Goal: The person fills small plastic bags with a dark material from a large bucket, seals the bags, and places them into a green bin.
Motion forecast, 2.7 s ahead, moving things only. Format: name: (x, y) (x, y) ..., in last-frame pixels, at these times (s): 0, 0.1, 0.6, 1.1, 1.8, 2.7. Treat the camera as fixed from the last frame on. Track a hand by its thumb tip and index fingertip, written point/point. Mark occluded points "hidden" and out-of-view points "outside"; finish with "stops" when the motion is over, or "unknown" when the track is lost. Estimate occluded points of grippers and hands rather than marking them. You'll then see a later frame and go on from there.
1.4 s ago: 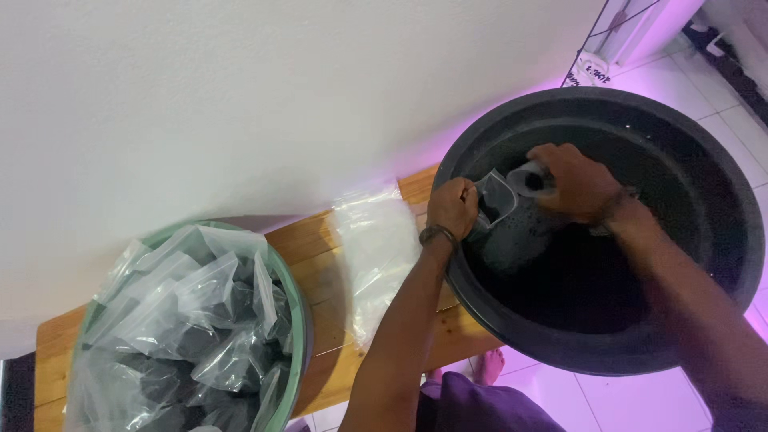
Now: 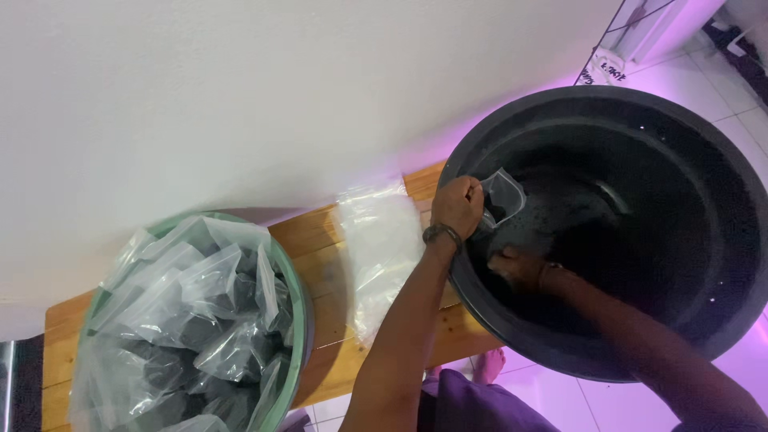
clear plastic bag with dark contents: (506, 215) (506, 214) (509, 225) (512, 226) stops
small translucent plastic cup: hidden hidden (558, 205) (530, 183) (563, 184) hidden
left hand: (479, 187)/(477, 193) (478, 188)/(476, 195) (476, 191)/(478, 199) (477, 189)/(478, 196) (477, 190)/(477, 200) (514, 254)/(491, 236)
right hand: (497, 283)/(488, 262) (501, 275)/(492, 254) (557, 231)/(553, 187) (532, 203)/(529, 159) (568, 211)/(569, 163) (501, 182)/(497, 180)

